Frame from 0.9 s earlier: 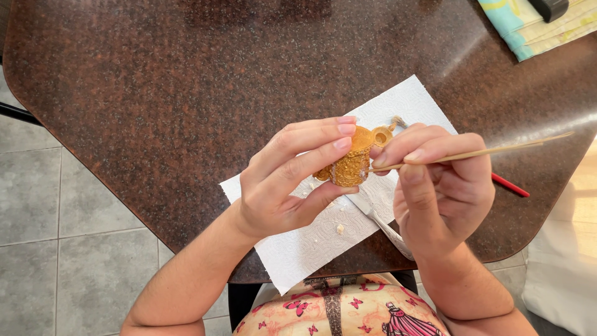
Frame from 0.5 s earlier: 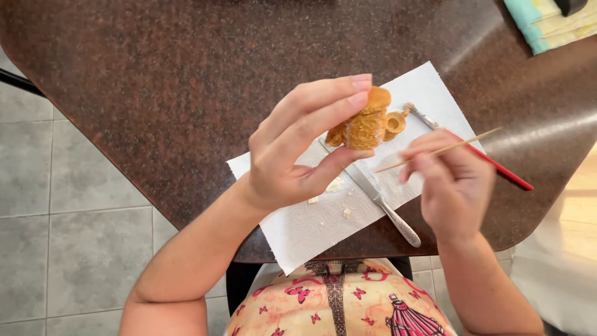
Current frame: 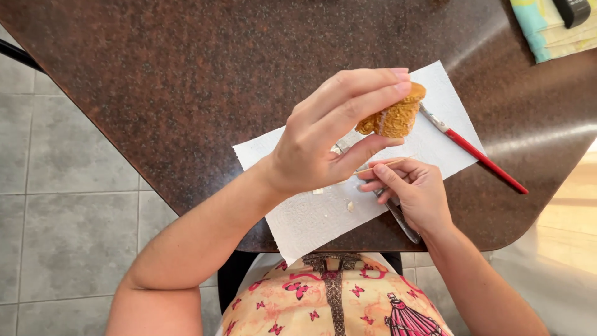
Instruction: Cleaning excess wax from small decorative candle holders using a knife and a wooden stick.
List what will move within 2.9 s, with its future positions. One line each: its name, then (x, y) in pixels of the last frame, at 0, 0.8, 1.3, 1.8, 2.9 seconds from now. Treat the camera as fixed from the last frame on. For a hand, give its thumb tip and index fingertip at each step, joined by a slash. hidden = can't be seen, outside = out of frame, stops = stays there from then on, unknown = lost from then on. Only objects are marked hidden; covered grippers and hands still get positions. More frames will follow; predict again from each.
thin wooden stick: (390, 162) (389, 184) (392, 189) (382, 193) (547, 66)
left hand: (397, 134)/(404, 91) (395, 124)/(398, 79) (394, 127)/(395, 81) (394, 126)/(395, 82) (393, 146)/(378, 92)
right hand: (377, 166)/(371, 173) (382, 185)/(373, 182) (386, 190)/(387, 186) (388, 198)/(386, 197) (492, 100)/(489, 87)

